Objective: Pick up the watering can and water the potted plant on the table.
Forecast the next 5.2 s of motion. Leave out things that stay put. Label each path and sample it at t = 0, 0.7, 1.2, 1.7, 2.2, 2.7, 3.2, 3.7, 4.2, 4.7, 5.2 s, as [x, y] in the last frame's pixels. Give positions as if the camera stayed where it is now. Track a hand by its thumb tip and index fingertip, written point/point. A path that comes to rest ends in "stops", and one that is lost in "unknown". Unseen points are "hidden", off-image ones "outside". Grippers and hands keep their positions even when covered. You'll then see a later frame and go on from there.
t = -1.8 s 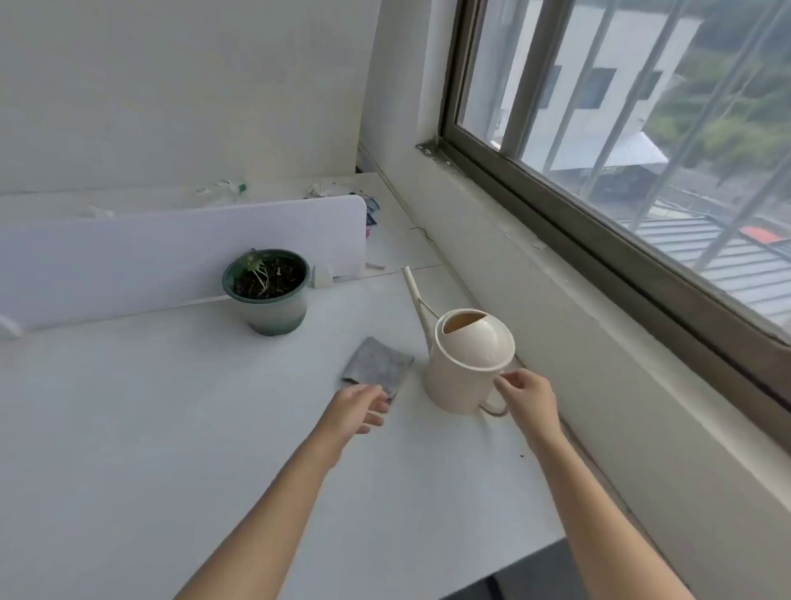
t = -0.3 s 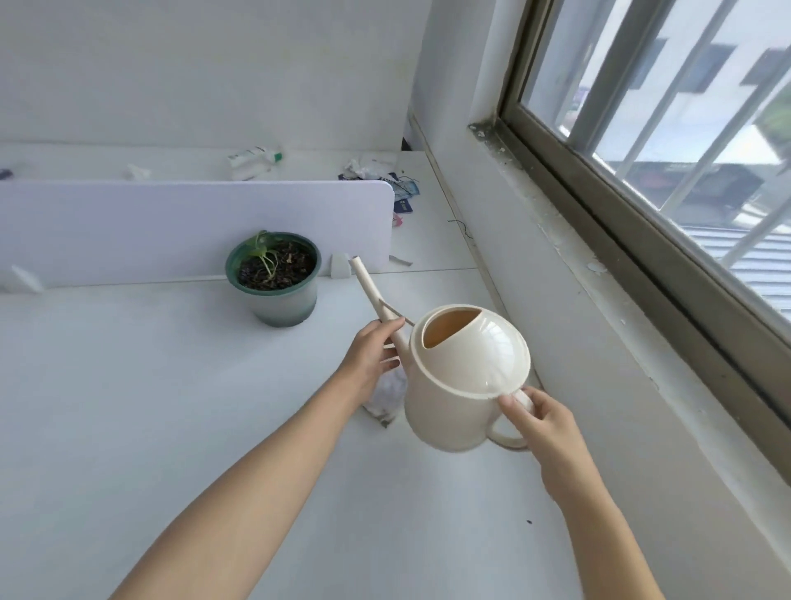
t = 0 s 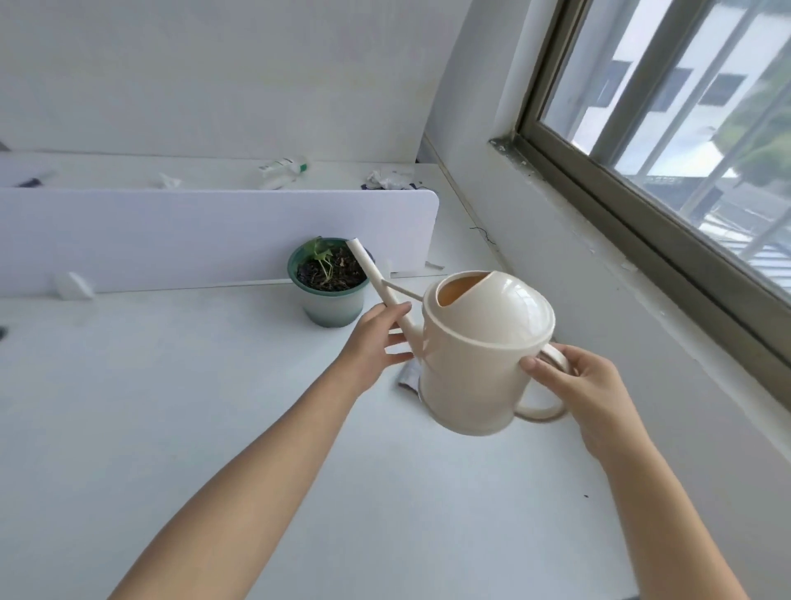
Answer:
cream watering can: [482, 351] [424, 353] [412, 343] [426, 343] [435, 323] [398, 353] [408, 412] [369, 446] [322, 448] [300, 450] [295, 456]
left hand: [409, 306]/[413, 312] [371, 306]/[378, 312] [366, 298]/[374, 306] [381, 291]/[392, 305] [388, 271]/[397, 282] [345, 296]/[364, 304] [348, 348]/[360, 360] [289, 396]/[305, 399] [227, 421]/[246, 417] [201, 439]/[224, 429] [210, 356]/[213, 343]
right hand: [517, 359]/[525, 354] [441, 359]/[453, 360] [422, 342]/[439, 345] [434, 334]/[454, 337] [434, 312]/[459, 325] [400, 351]/[428, 366] [417, 445]/[439, 458] [397, 494]/[412, 497] [352, 486]/[366, 476] [332, 481]/[352, 472] [382, 336]/[376, 334]

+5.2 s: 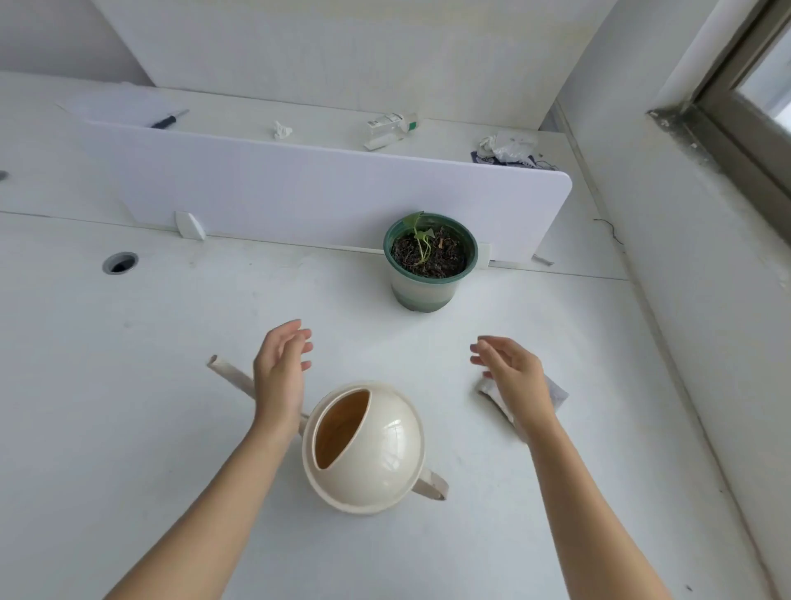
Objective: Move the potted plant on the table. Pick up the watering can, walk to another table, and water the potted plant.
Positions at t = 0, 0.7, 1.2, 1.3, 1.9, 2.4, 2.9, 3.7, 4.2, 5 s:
cream watering can: [363, 448] [363, 448] [363, 448] [363, 448] [363, 448] [363, 448] [363, 448] [374, 441] [369, 452] outside
left hand: [297, 332]/[302, 319] [393, 244]/[400, 244] [376, 248]/[373, 246] [383, 229]/[377, 237] [414, 260]/[388, 248] [378, 257]/[360, 253] [251, 367]/[279, 364] [251, 383]/[264, 378] [231, 397]/[246, 393] outside
right hand: [477, 346]/[471, 341] [471, 255]/[472, 255] [489, 253]/[495, 249] [478, 262]/[483, 256] [474, 248]/[485, 247] [485, 269]/[496, 261] [461, 399]/[444, 397] [425, 491]/[423, 510] [419, 505]/[420, 519] outside

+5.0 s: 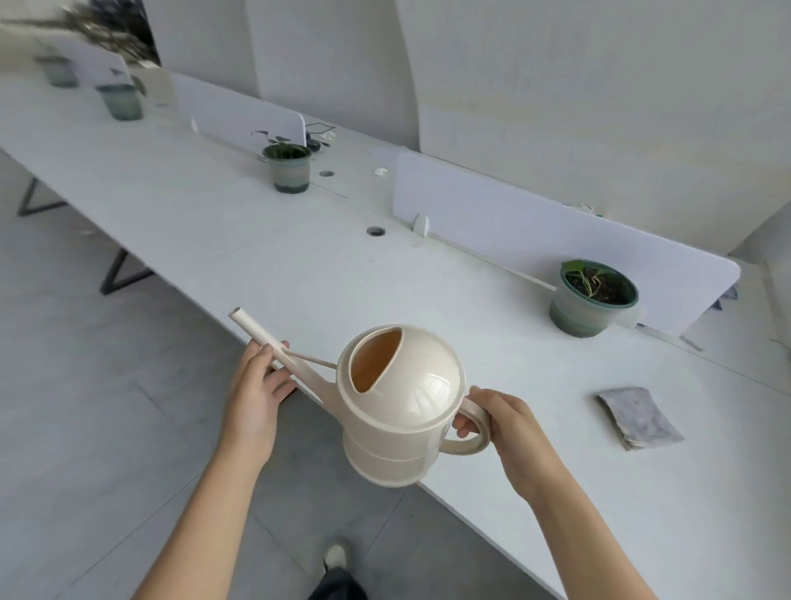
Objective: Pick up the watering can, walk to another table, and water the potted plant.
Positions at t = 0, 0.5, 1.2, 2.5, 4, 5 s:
cream watering can: [399, 402] [221, 413] [119, 323] [167, 218] [265, 195] [284, 197]
left hand: [270, 342]/[285, 333] [32, 378]/[47, 375] outside [99, 160]/[114, 162] [245, 136]/[257, 142] [269, 141]/[273, 149]
right hand: [461, 389]/[457, 418] [244, 389]/[243, 422] [124, 286]/[123, 305] [137, 174]/[145, 196] [224, 150]/[219, 155] [240, 147]/[236, 145]

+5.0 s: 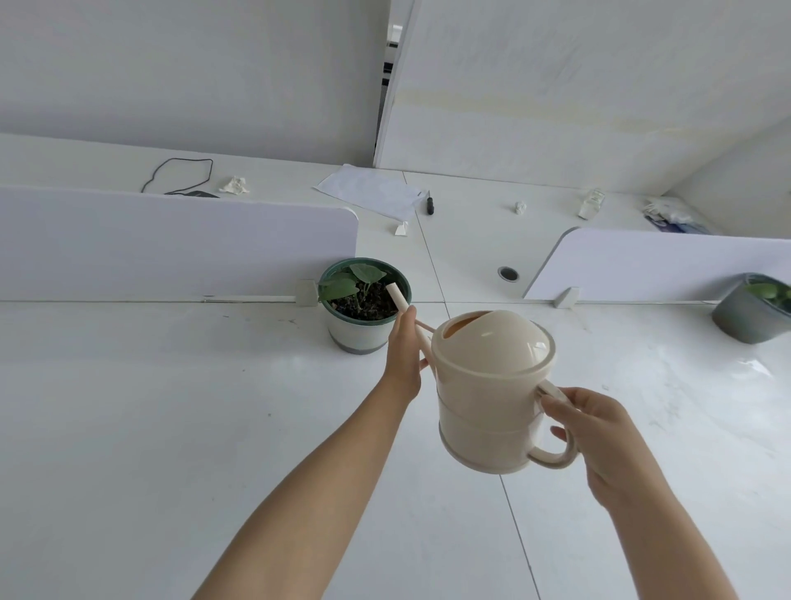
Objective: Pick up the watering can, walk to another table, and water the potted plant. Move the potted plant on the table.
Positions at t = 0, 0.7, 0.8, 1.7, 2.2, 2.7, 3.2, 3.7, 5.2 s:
cream watering can: [492, 390] [459, 451] [460, 465] [385, 518] [347, 525] [340, 530] stops
left hand: [416, 310]/[430, 322] [381, 368]/[389, 370] [380, 378]/[385, 379] [257, 489]/[247, 454] [197, 536]/[184, 501] [193, 521]/[199, 490] [304, 369]/[308, 354] [321, 307]/[321, 296] [300, 303]/[301, 298]
right hand: [536, 398]/[531, 400] [509, 489]/[500, 486] [514, 511]/[502, 508] [456, 569]/[446, 568] [407, 565]/[405, 560] [431, 497]/[426, 474] [425, 373]/[423, 350] [404, 309]/[406, 291] [413, 300]/[415, 295]

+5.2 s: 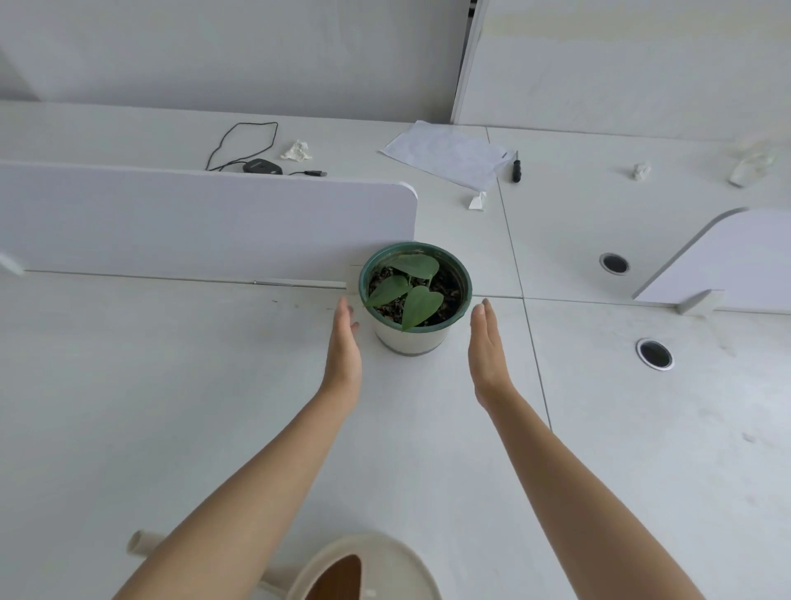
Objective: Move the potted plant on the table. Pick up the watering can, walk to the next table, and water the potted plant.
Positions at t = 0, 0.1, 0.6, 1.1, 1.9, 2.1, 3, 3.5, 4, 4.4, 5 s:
cream watering can: [365, 574] [365, 574] [365, 574] [379, 568] outside outside hidden hidden hidden outside outside
left hand: [339, 304]/[344, 293] [310, 319]/[320, 306] outside/[172, 586] [184, 567]/[205, 514] outside outside unknown
right hand: [478, 307]/[484, 296] [485, 331]/[486, 316] [479, 574]/[447, 567] outside outside outside unknown

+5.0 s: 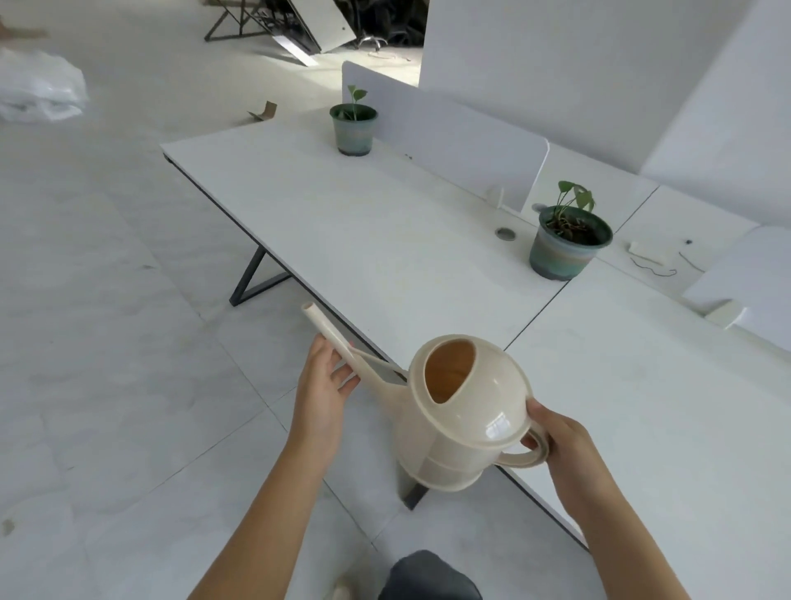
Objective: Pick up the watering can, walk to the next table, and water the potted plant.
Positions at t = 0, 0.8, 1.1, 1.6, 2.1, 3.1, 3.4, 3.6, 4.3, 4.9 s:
cream watering can: [462, 409] [538, 278] [603, 285] [618, 287] [605, 269] [627, 272] [633, 264] [622, 255] [586, 290] [546, 324]
left hand: [330, 334]/[351, 323] [450, 218]/[466, 208] [532, 224]/[547, 215] [572, 222]/[582, 240] [569, 221]/[582, 228] [596, 233]/[601, 245] [599, 224]/[613, 242] [590, 227]/[605, 244] [554, 246]/[571, 262] [515, 261]/[525, 267]
right hand: [530, 403]/[526, 433] [587, 279]/[574, 301] [656, 275]/[633, 314] [650, 294]/[639, 308] [633, 258]/[620, 280] [657, 256]/[643, 271] [660, 228]/[645, 259] [644, 201]/[641, 244] [610, 281]/[606, 276] [560, 351]/[553, 357]

